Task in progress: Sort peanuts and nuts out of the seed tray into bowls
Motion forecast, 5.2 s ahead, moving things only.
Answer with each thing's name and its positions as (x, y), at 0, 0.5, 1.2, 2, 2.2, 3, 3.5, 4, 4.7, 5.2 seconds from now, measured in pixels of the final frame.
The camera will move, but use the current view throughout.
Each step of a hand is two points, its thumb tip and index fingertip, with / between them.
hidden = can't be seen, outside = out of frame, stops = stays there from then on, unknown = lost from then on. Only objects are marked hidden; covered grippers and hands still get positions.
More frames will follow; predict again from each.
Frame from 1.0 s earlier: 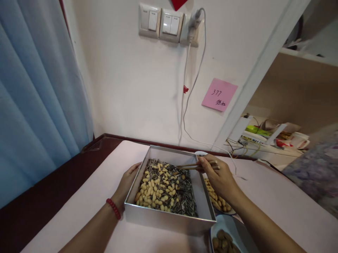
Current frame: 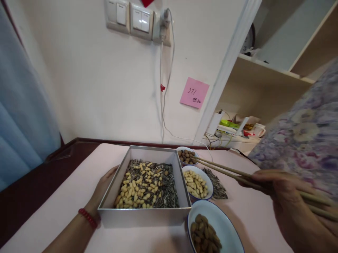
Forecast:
pair of wooden chopsticks: (261, 184) (176, 163) (189, 164) (196, 168) (198, 169) (179, 163) (196, 168) (225, 176) (173, 164) (204, 170)
right hand: (275, 180)/(258, 176) (177, 154)/(177, 163) (196, 155)/(191, 162) unknown

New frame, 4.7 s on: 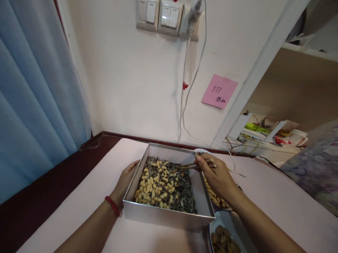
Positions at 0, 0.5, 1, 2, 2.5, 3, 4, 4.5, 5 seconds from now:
pair of wooden chopsticks: (194, 165) (233, 178) (307, 202) (197, 165) hidden hidden (199, 166) (222, 176) (263, 195)

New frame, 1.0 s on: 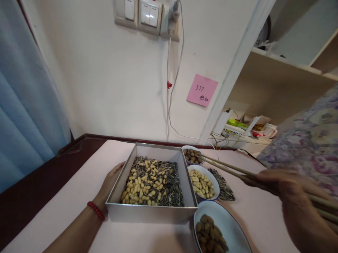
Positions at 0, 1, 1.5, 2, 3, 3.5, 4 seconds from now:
pair of wooden chopsticks: (267, 183) (182, 161) hidden hidden (183, 162) (203, 170) (234, 182)
right hand: (279, 181)/(264, 177) (186, 153)/(185, 161) unknown

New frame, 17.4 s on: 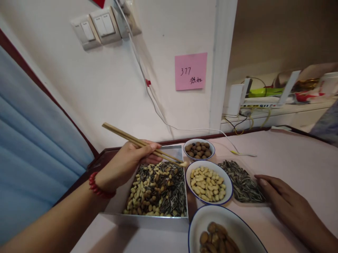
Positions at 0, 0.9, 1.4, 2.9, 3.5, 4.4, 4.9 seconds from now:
pair of wooden chopsticks: (143, 144) (136, 167) (135, 165) (139, 164) (135, 158) (159, 146) (136, 169)
left hand: (160, 146)/(162, 148) (151, 175)/(154, 176) (152, 173)/(156, 173) (153, 171)/(154, 170) (152, 162)/(151, 165) (177, 149)/(177, 150) (153, 180)/(156, 180)

